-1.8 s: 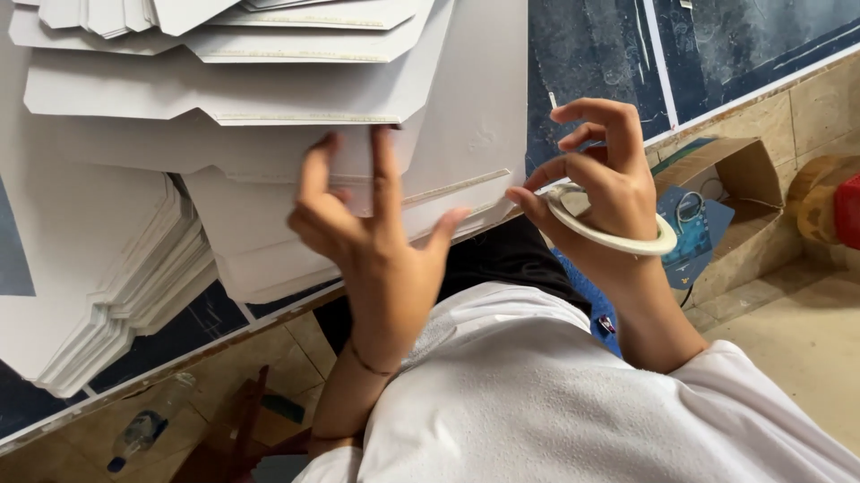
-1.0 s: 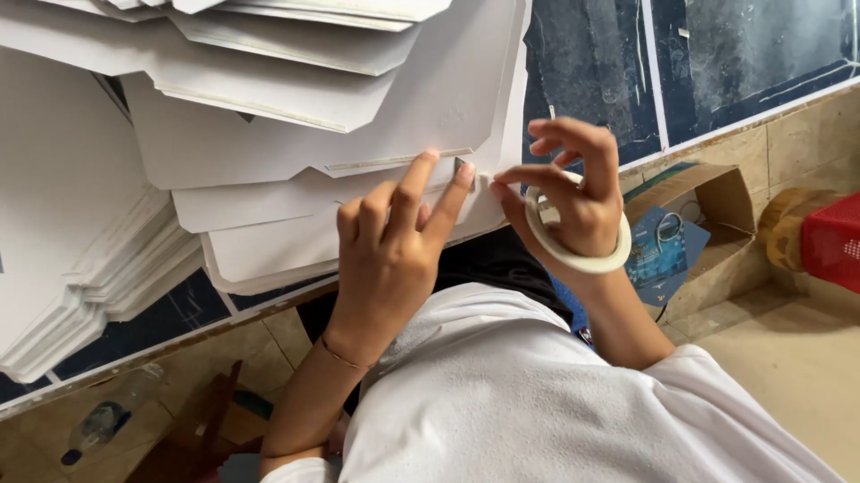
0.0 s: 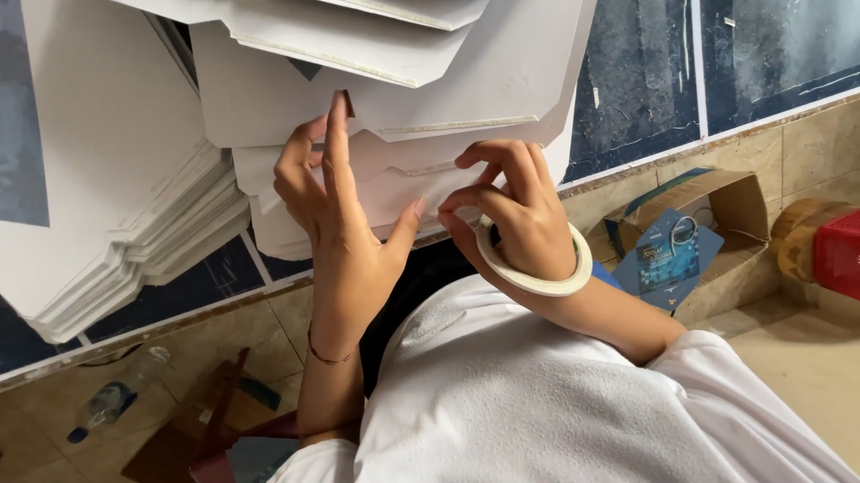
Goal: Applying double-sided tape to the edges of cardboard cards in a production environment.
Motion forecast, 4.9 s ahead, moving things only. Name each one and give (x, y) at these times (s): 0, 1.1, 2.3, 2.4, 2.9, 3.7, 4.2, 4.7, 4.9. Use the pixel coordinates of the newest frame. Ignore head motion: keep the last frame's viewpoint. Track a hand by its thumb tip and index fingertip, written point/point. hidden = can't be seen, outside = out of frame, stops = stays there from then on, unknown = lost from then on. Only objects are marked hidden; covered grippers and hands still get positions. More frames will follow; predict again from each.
white double-sided tape roll: (533, 252) (661, 220) (640, 246) (610, 256) (527, 255) (653, 213) (679, 226) (633, 195) (629, 200)
small metal cutting blade: (347, 103) (449, 96) (514, 169) (421, 128) (356, 98) (332, 81) (420, 108) (472, 125) (504, 147)
left hand: (424, 200)/(343, 107) (491, 206)/(436, 96) (474, 175)/(511, 157) (398, 173)/(421, 124) (421, 201)/(352, 98) (435, 202)/(339, 91) (453, 181)/(421, 107) (449, 164)/(471, 123) (476, 174)/(513, 146)
right hand: (444, 202)/(450, 207) (561, 165)/(598, 169) (564, 192)/(570, 182) (526, 204)/(533, 193) (445, 199)/(448, 202) (566, 161)/(585, 171) (571, 163)/(610, 176) (542, 144)/(557, 133) (547, 141)/(559, 143)

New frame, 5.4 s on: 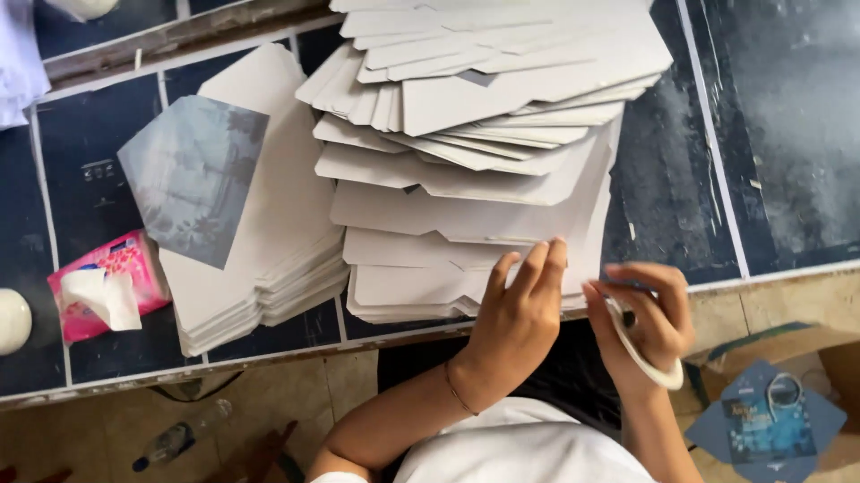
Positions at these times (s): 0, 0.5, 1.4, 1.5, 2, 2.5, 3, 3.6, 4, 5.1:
white double-sided tape roll: (642, 345) (638, 373) (608, 353) (617, 362) (588, 362) (566, 341) (566, 340) (658, 325) (666, 337) (642, 327)
small metal cutting blade: (552, 267) (562, 277) (480, 226) (472, 222) (434, 198) (423, 209) (421, 213) (423, 209) (512, 224) (559, 260)
left hand: (552, 272)/(560, 254) (548, 313)/(554, 279) (526, 328)/(523, 301) (525, 330)/(522, 305) (475, 270)/(425, 203) (481, 286)/(420, 212) (487, 293)/(418, 214) (490, 294)/(419, 210) (567, 304)/(507, 225) (542, 271)/(563, 256)
right hand: (588, 276)/(593, 281) (588, 329)/(584, 317) (544, 310)/(553, 298) (546, 312)/(560, 292) (523, 315)/(527, 310) (501, 293)/(507, 296) (500, 291)/(509, 296) (583, 279)/(600, 285) (596, 280)/(613, 290) (591, 268)/(587, 271)

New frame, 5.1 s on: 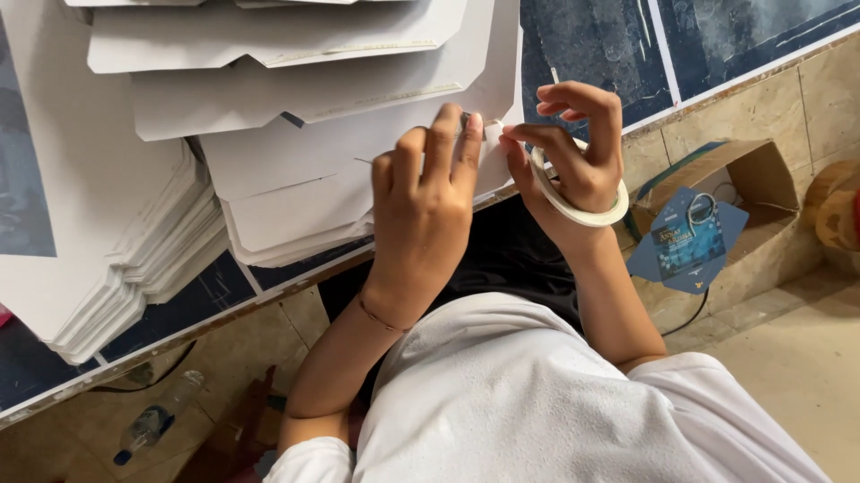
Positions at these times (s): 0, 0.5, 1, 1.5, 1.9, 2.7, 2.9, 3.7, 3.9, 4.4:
white double-sided tape roll: (579, 184) (590, 218) (491, 235) (516, 231) (607, 173) (579, 156) (575, 159) (571, 186) (592, 217) (500, 232)
small metal cutting blade: (473, 126) (494, 112) (302, 119) (283, 112) (329, 121) (410, 137) (432, 141) (476, 131) (477, 127) hidden
left hand: (456, 146)/(476, 119) (473, 137)/(490, 101) (372, 195)/(299, 124) (391, 197)/(261, 123) (397, 193)/(295, 123) (289, 131)/(339, 68) (398, 160)/(431, 130) (440, 159)/(481, 128) (445, 157)/(480, 126) (383, 188)/(310, 130)
right hand: (513, 127)/(508, 132) (519, 159)/(520, 157) (399, 206)/(398, 206) (421, 205)/(428, 174) (513, 144)/(534, 150) (484, 126)/(507, 128) (485, 128)/(507, 127) (496, 143)/(506, 140) (516, 169)/(523, 160) (406, 205)/(412, 205)

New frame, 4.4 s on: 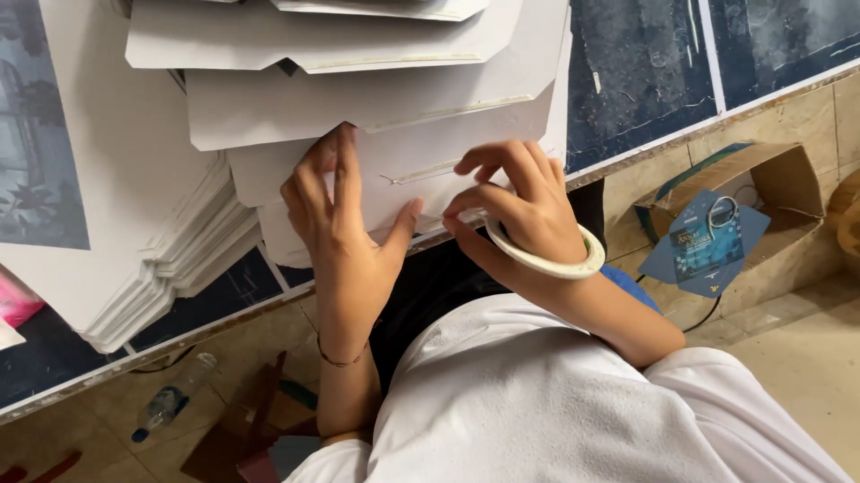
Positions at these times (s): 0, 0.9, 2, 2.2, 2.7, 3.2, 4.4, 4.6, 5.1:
white double-sided tape roll: (544, 246) (660, 194) (626, 199) (621, 220) (537, 255) (524, 251) (624, 179) (628, 182) (633, 239)
small metal cutting blade: hidden hidden (509, 146) (525, 135) (408, 152) (365, 108) (414, 45) (481, 158) (516, 149)
left hand: (423, 194)/(355, 134) (434, 204)/(371, 144) (475, 173)/(515, 142) (500, 160)/(531, 131) (413, 186)/(392, 147) (428, 200)/(355, 111) (350, 118)/(410, 53) (437, 174)/(484, 142) (480, 168)/(523, 146)
right hand: (448, 214)/(454, 213) (555, 156)/(581, 163) (558, 146)/(552, 147) (550, 167)/(557, 171) (446, 214)/(448, 213) (434, 213)/(433, 202) (524, 138)/(549, 142) (543, 136)/(550, 143) (557, 174)/(555, 178)

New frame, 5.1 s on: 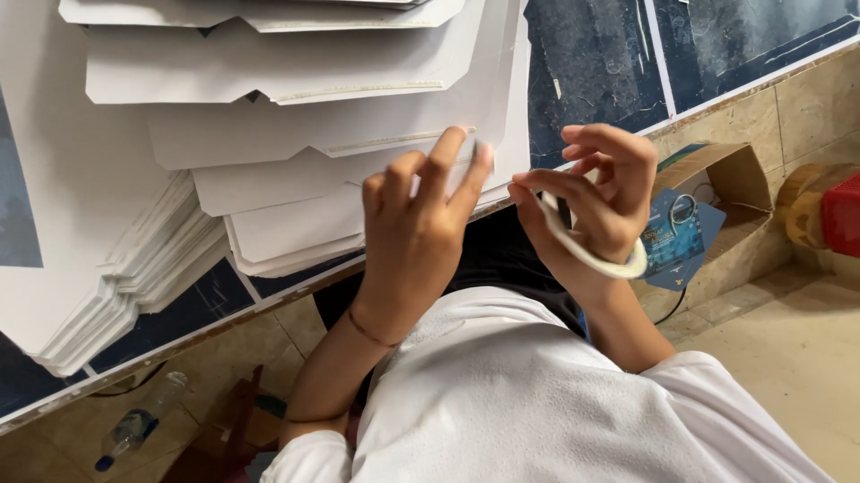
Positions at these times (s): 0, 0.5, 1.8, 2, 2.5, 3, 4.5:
white double-sided tape roll: (593, 235) (492, 247) (610, 204) (630, 220) (590, 187) (594, 246) (606, 190)
small metal cutting blade: (481, 153) (323, 124) (444, 105) (410, 107) (457, 146) (482, 164) (331, 108)
left hand: (448, 173)/(487, 150) (384, 202)/(316, 129) (489, 197)/(435, 110) (346, 180)/(402, 114) (419, 171)/(463, 145) (417, 174)/(473, 151) (433, 191)/(327, 110)
right hand: (520, 176)/(518, 180) (403, 215)/(408, 215) (513, 165)/(540, 173) (528, 156)/(547, 168) (513, 140)/(514, 146) (511, 196)/(513, 180) (514, 162)/(544, 167)

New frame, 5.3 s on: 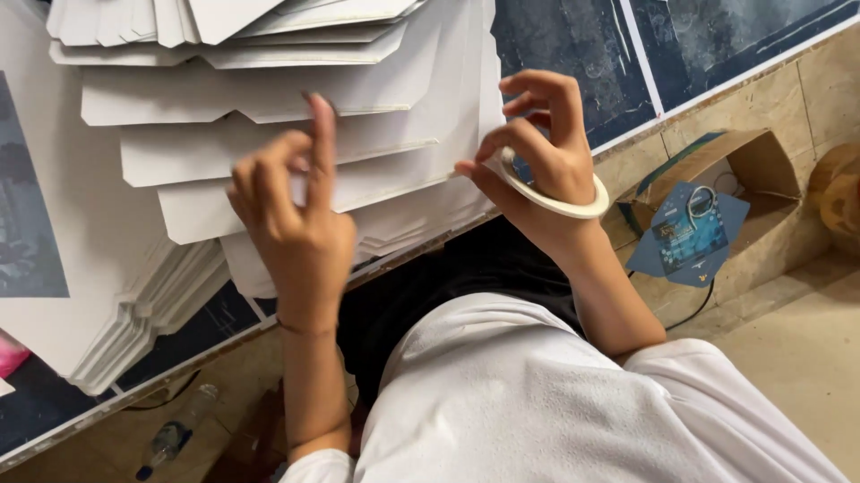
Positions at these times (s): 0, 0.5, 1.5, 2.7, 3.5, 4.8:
white double-sided tape roll: (554, 184) (558, 208) (475, 260) (556, 197) (561, 251) (584, 209)
small metal cutting blade: (320, 105) (458, 158) (266, 164) (314, 69) (452, 178) (277, 158)
left hand: (294, 167)/(319, 114) (430, 188)/(463, 155) (386, 214)/(248, 170) (283, 157)/(308, 95) (416, 192)/(443, 166) (387, 225)/(270, 163)
right hand: (459, 156)/(487, 154) (485, 167)/(486, 166) (393, 230)/(393, 226) (461, 170)/(488, 166) (483, 204)/(484, 199) (491, 176)/(517, 180)

